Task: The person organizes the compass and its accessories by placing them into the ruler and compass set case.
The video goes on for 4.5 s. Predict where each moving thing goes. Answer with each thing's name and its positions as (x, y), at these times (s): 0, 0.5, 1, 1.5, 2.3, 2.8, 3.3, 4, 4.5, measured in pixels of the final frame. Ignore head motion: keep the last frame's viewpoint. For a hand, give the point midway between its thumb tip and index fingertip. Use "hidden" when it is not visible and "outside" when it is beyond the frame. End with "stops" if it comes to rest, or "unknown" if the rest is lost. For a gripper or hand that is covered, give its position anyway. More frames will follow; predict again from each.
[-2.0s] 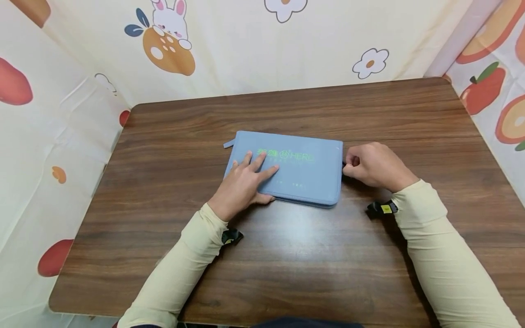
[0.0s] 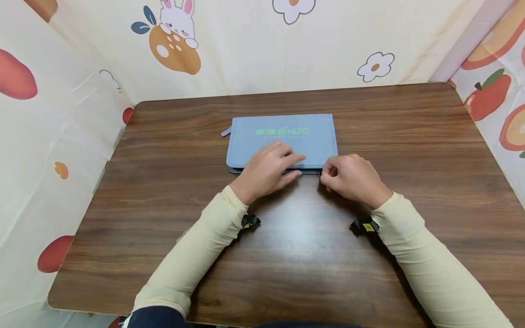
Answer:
blue zippered compass set case: (283, 143) (284, 143) (283, 143) (284, 143) (283, 143) (283, 144) (283, 143) (283, 143) (296, 147)
left hand: (302, 166) (313, 175) (312, 172) (300, 175) (268, 176) (249, 175) (226, 175) (223, 174) (249, 192)
right hand: (329, 176) (323, 176) (323, 165) (325, 166) (323, 168) (323, 168) (323, 168) (324, 167) (327, 163)

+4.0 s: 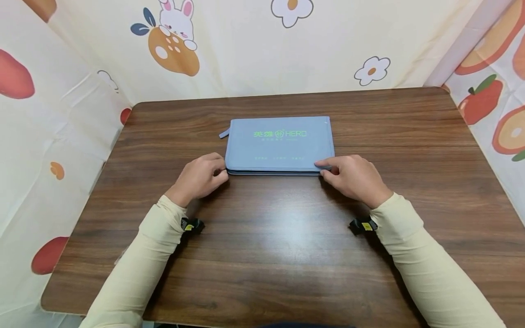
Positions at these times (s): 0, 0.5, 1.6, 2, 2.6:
blue zippered compass set case: (281, 145) (294, 148) (299, 151) stops
left hand: (221, 175) (247, 193) (237, 177) (229, 162) (231, 164)
right hand: (321, 169) (325, 165) (305, 181) unknown

